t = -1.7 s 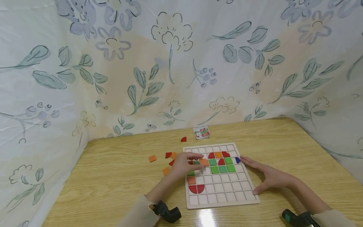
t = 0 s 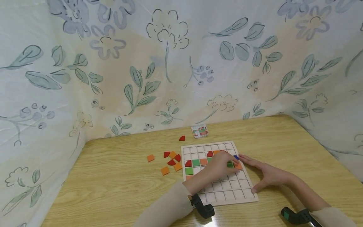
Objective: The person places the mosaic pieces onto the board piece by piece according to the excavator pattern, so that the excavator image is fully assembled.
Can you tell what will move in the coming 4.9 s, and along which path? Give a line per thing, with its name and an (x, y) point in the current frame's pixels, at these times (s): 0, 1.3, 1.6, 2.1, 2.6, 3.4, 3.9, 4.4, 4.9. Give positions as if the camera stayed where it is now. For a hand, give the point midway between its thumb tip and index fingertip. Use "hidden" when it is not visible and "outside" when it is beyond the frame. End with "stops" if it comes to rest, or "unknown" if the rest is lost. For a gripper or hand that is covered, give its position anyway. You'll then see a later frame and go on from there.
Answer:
salmon square tile: (150, 158) (150, 158) (150, 158) (150, 160) (151, 159) (219, 175) (225, 177) stops
left hand: (241, 168) (146, 156) (147, 160) (150, 160) (153, 160) (221, 176) (229, 178) (228, 178) (203, 168)

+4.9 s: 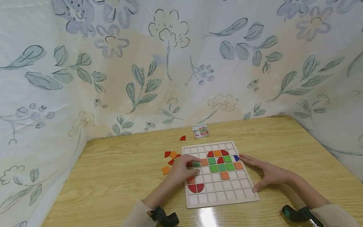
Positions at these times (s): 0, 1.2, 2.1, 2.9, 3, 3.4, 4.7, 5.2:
red quarter-circle tile: (171, 162) (172, 162) (188, 167) (219, 186) stops
left hand: (203, 167) (175, 162) (192, 169) (223, 187) (224, 187) (223, 185) (172, 155) (171, 153)

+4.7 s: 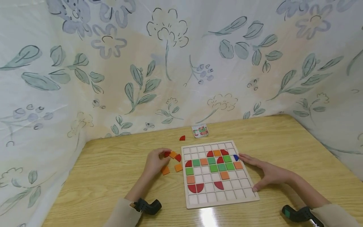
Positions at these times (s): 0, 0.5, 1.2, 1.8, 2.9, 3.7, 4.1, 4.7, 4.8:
red quarter-circle tile: (167, 154) (167, 153) (164, 154) (165, 153) (163, 153) (164, 153) (165, 152) (199, 163) (206, 167)
left hand: (172, 155) (171, 154) (169, 152) (170, 152) (166, 151) (168, 152) (170, 152) (204, 163) (211, 167)

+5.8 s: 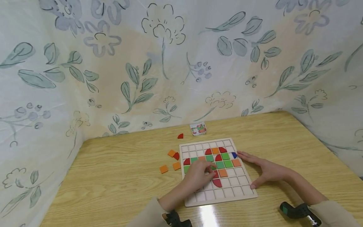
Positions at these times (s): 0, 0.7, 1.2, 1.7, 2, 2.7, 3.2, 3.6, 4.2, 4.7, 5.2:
orange square tile: (164, 169) (164, 169) (164, 169) (164, 170) (164, 169) (192, 170) (223, 182) stops
left hand: (219, 172) (209, 167) (169, 165) (165, 171) (165, 171) (195, 171) (227, 184) (230, 184) (222, 177) (189, 157) (172, 149)

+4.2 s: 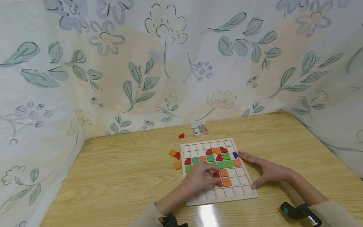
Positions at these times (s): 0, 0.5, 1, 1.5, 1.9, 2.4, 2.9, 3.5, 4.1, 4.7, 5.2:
orange square tile: (172, 153) (172, 153) (172, 153) (173, 153) (172, 154) (174, 152) (213, 164) (232, 172) stops
left hand: (222, 176) (189, 157) (173, 148) (175, 151) (174, 152) (178, 153) (217, 166) (236, 173) (237, 173) (233, 166) (211, 161)

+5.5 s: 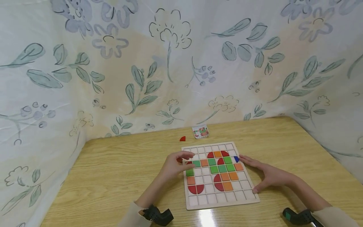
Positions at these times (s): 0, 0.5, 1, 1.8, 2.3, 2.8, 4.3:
orange square tile: (179, 168) (179, 168) (179, 168) (179, 169) (177, 168) (188, 172) (235, 187)
left hand: (196, 161) (179, 158) (181, 165) (182, 169) (180, 168) (191, 173) (240, 187)

